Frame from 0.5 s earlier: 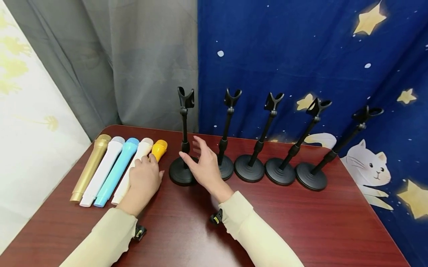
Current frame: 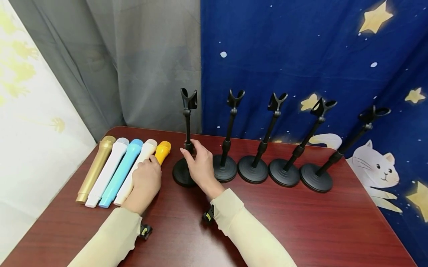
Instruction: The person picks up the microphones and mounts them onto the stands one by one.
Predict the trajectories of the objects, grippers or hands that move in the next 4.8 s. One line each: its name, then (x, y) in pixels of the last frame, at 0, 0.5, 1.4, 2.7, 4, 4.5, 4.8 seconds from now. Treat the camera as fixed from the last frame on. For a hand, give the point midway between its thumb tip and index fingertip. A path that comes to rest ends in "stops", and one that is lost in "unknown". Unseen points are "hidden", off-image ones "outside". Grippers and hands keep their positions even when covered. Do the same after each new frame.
yellow microphone: (158, 158) (159, 159) (163, 156) (186, 133) (188, 126) (186, 125) (180, 124)
black microphone stand: (189, 142) (189, 144) (213, 157) (225, 169) (218, 165) (213, 166) (208, 168)
left hand: (150, 164) (149, 167) (159, 152) (184, 132) (187, 126) (183, 124) (188, 125)
right hand: (179, 145) (178, 148) (197, 165) (215, 177) (204, 175) (200, 173) (195, 176)

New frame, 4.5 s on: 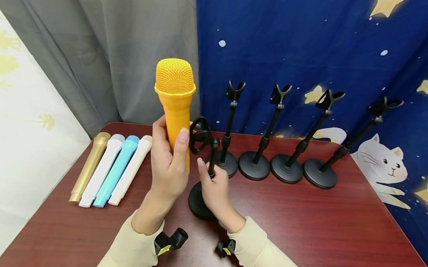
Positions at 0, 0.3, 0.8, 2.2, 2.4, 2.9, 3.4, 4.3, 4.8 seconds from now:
yellow microphone: (178, 121) (171, 120) (171, 108) (185, 122) (184, 122) (186, 120) (215, 116) stops
black microphone stand: (212, 165) (207, 167) (193, 171) (193, 176) (192, 176) (188, 175) (207, 169) (210, 171) (210, 171)
left hand: (178, 120) (183, 121) (181, 116) (195, 125) (195, 124) (194, 121) (190, 134) (213, 183) (212, 185)
right hand: (198, 172) (193, 175) (178, 179) (176, 191) (176, 191) (173, 190) (189, 183) (198, 207) (199, 205)

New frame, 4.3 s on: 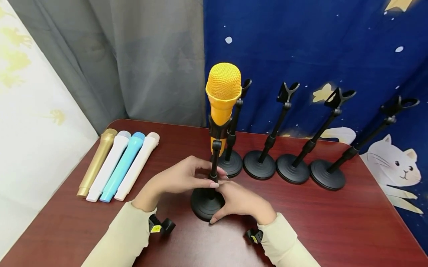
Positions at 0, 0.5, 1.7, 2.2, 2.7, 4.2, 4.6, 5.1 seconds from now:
yellow microphone: (221, 114) (221, 114) (221, 114) (221, 114) (221, 114) (218, 132) (217, 142) (217, 141)

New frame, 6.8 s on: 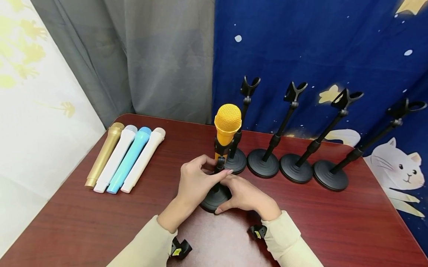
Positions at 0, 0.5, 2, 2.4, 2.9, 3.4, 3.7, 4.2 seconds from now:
left hand: (220, 169) (220, 170) (221, 170) (220, 171) (220, 173) (219, 174) (219, 176) (208, 195)

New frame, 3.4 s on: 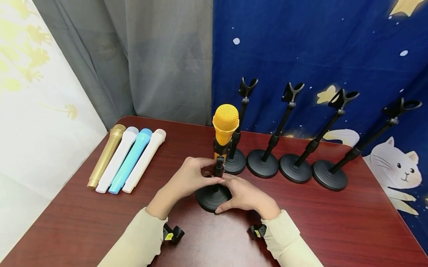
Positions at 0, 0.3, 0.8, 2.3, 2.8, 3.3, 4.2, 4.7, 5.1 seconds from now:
yellow microphone: (223, 137) (223, 137) (224, 136) (200, 120) (198, 106) (201, 98) stops
black microphone stand: (218, 171) (218, 171) (218, 170) (198, 152) (196, 138) (198, 127) stops
cream white microphone: (144, 160) (144, 160) (144, 160) (144, 160) (144, 160) (144, 160) (144, 160) (144, 160) (150, 150)
left hand: (218, 174) (218, 175) (208, 195) (192, 179) (192, 166) (193, 155) (168, 146) (147, 153) (145, 154)
right hand: (210, 197) (209, 196) (211, 195) (195, 179) (193, 165) unknown

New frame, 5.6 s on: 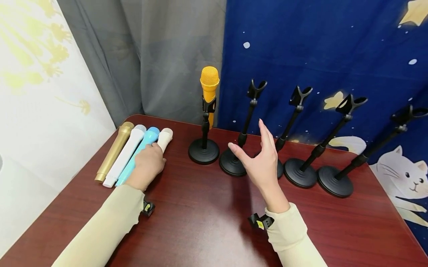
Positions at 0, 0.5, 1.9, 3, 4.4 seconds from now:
cream white microphone: (160, 146) (161, 149) (180, 149) (205, 120) (253, 97)
black microphone stand: (243, 135) (243, 135) (245, 135) (246, 147) (244, 159)
left hand: (155, 155) (154, 154) (183, 146) (206, 120) (261, 107)
right hand: (242, 131) (243, 132) (234, 135) (233, 151) (230, 165)

